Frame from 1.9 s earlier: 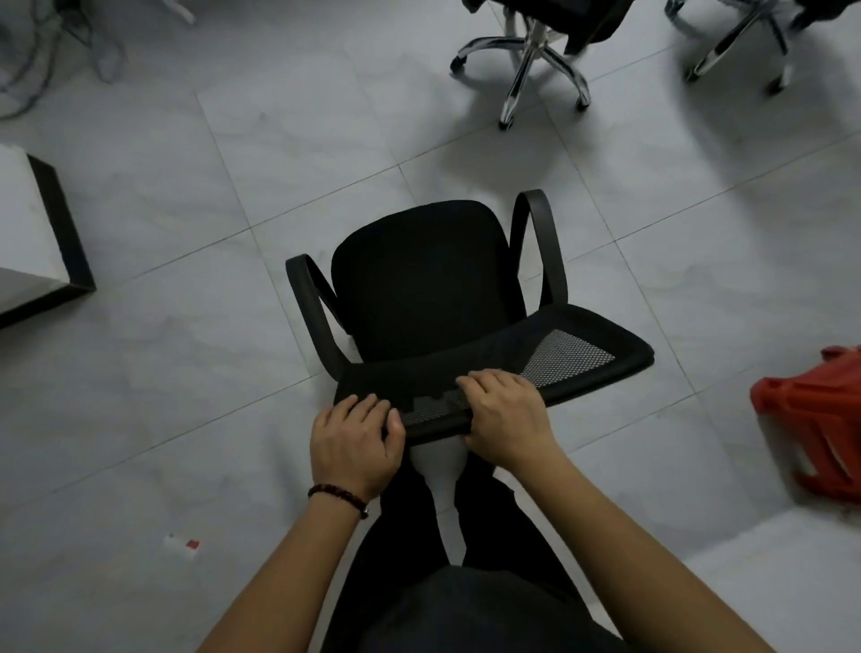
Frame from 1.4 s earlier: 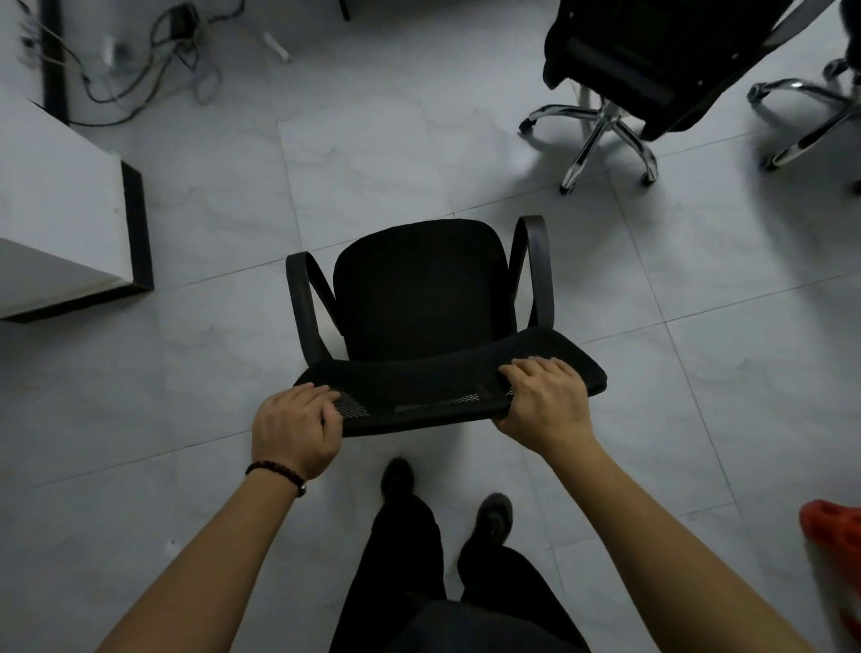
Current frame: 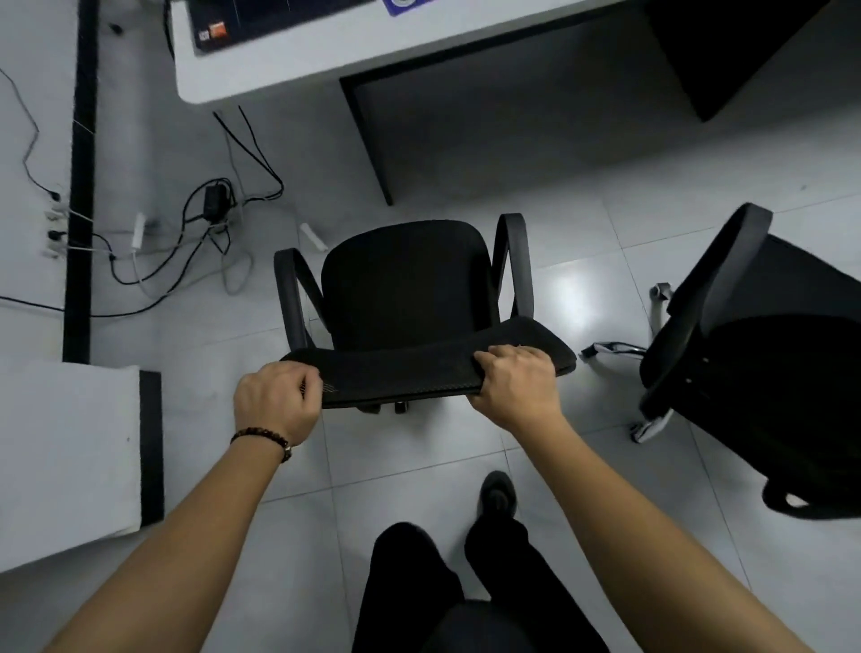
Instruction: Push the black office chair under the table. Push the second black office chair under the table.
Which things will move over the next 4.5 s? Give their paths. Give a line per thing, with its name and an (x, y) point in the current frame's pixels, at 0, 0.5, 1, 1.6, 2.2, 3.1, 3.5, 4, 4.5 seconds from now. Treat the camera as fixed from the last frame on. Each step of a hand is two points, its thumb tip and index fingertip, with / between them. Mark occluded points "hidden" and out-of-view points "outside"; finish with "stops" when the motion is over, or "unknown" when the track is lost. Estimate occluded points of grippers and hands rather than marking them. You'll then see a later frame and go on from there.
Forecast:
black mesh office chair: (410, 312) (440, 197) (478, 178) (494, 181) (476, 181) (466, 197) stops
black mesh office chair: (760, 350) (760, 350) (760, 350) (760, 350) (760, 350) (760, 350) (760, 350) (849, 391) (840, 340)
left hand: (308, 373)/(313, 387) (357, 197)/(352, 226) (420, 165)/(415, 194) (448, 165)/(442, 196) (419, 139)/(416, 159) (473, 260)/(482, 230) (851, 506)/(852, 451) outside outside
right hand: (473, 388)/(487, 382) (501, 232)/(513, 225) (562, 182)/(567, 178) (586, 170)/(590, 168) (575, 169)/(566, 147) (759, 419)/(846, 399) outside outside outside

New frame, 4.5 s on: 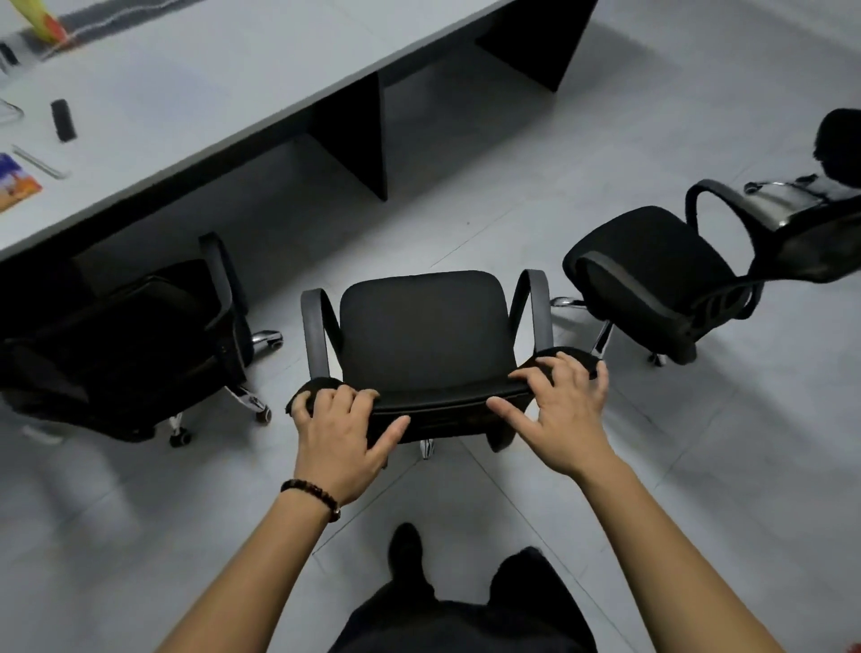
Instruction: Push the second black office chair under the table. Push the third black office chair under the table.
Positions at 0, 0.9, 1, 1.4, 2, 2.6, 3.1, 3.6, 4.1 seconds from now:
black mesh office chair: (428, 353) (415, 194) (396, 178) (347, 129) (345, 103) (350, 88) (333, 223) stops
left hand: (397, 414)/(373, 406) (410, 215)/(382, 240) (396, 201)/(370, 227) (347, 148)/(327, 177) (334, 123)/(314, 156) (307, 99)/(280, 92) (390, 212)/(376, 197) (637, 167)/(632, 141) outside
right hand: (497, 398)/(512, 377) (469, 181)/(474, 185) (451, 162)/(458, 168) (396, 110)/(405, 120) (379, 91)/(390, 101) (396, 78)/(388, 51) (546, 172)/(556, 148) (810, 259)/(853, 241) outside

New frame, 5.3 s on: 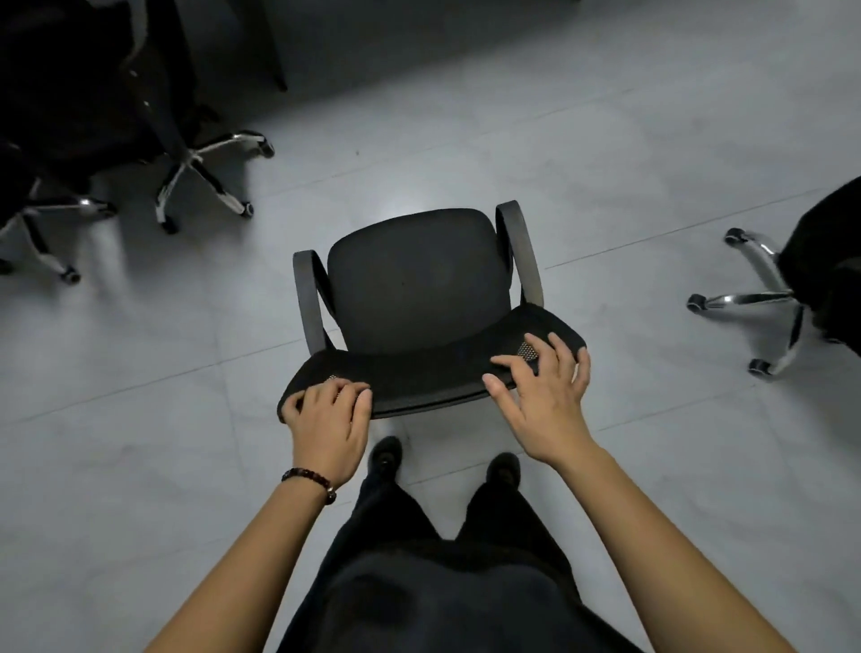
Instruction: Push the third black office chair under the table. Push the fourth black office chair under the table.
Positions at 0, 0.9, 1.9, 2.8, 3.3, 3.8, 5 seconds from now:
black mesh office chair: (424, 310) (377, 145) (314, 7) outside (331, 117) stops
left hand: (360, 395)/(368, 399) (322, 134)/(317, 156) outside outside outside outside outside
right hand: (492, 375)/(494, 360) (410, 109)/(431, 114) outside outside outside outside outside

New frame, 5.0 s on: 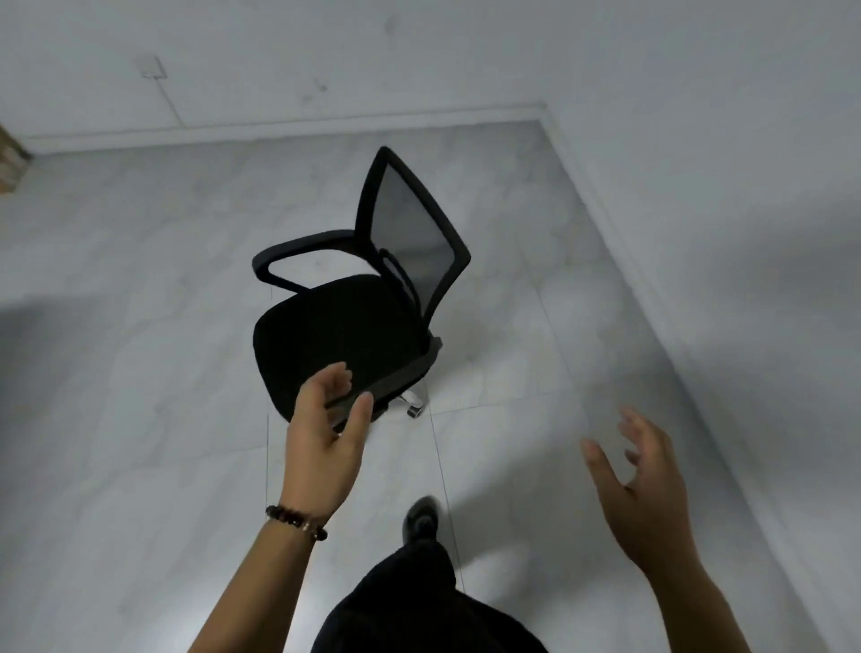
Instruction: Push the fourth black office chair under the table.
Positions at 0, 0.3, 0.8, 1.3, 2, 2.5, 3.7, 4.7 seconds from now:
black mesh office chair: (357, 323) (357, 323) (357, 323) (357, 323) (353, 330) (305, 373) outside outside
left hand: (366, 397)/(347, 367) (464, 190)/(446, 168) (489, 121)/(462, 113) (440, 188)/(419, 199) (432, 210)/(430, 227) (369, 255)/(374, 282) outside outside
right hand: (586, 440)/(619, 404) (654, 250)/(686, 228) (599, 84)/(600, 68) (452, 124)/(433, 117) (406, 172)/(389, 190) (350, 220)/(338, 233) outside outside

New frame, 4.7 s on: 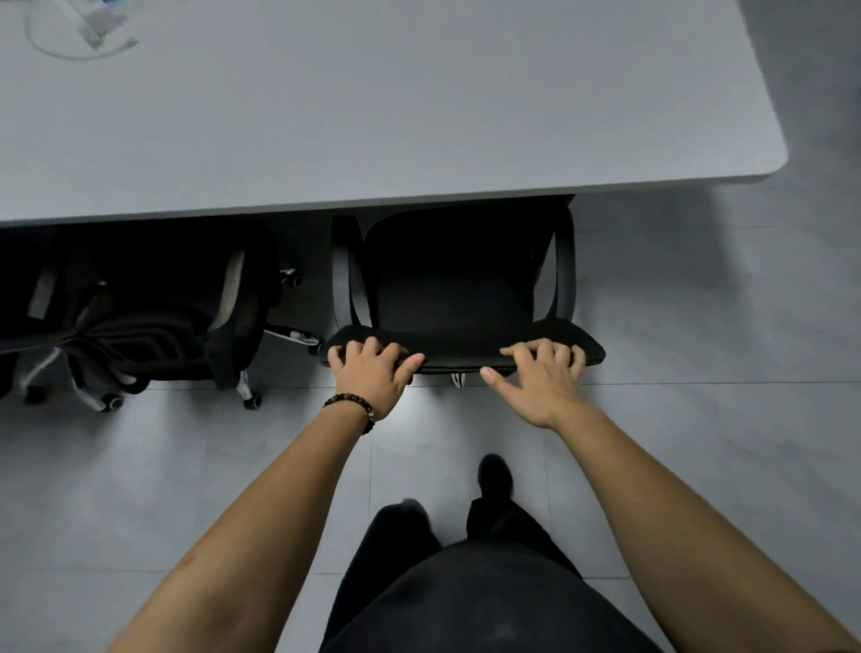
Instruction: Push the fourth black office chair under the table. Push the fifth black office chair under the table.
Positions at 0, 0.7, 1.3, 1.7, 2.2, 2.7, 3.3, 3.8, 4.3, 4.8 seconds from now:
left hand: (415, 355)/(403, 358) (386, 350)/(379, 340) (385, 349)/(372, 353) (338, 355)/(334, 335) (397, 368)/(400, 329) (849, 319)/(850, 276) outside outside outside outside
right hand: (486, 368)/(506, 349) (457, 354)/(484, 342) (470, 356)/(494, 343) (473, 378)/(523, 336) (659, 592)/(747, 578) outside outside outside outside outside

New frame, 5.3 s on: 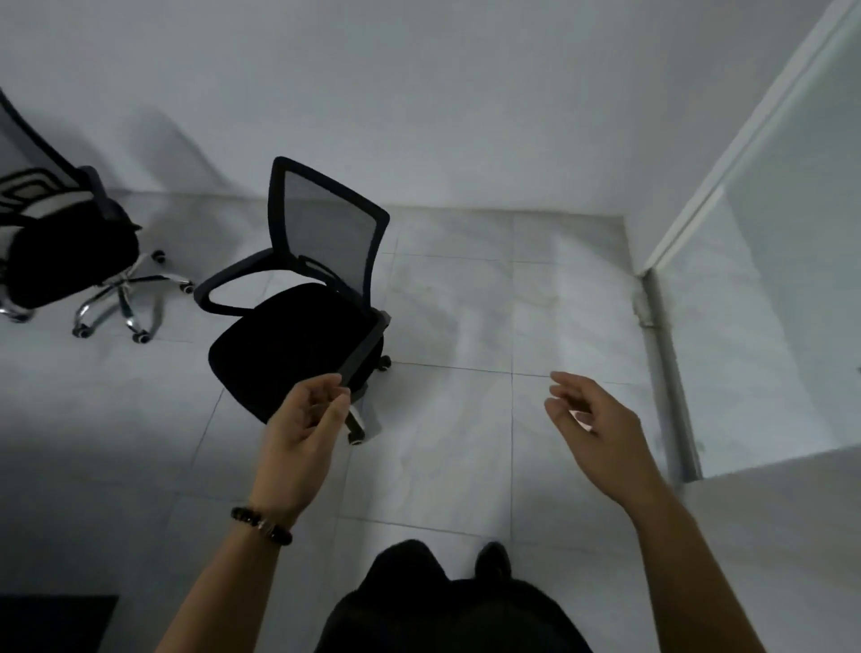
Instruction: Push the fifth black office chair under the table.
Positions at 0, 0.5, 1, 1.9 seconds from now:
black mesh office chair: (303, 323) (303, 323) (303, 323) (321, 318)
left hand: (343, 403)/(344, 382) (338, 200)/(333, 191) (293, 143)/(281, 141) (367, 196)/(368, 224)
right hand: (551, 405)/(549, 379) (445, 162)/(439, 153) (332, 105)/(324, 110) (328, 177)/(323, 188)

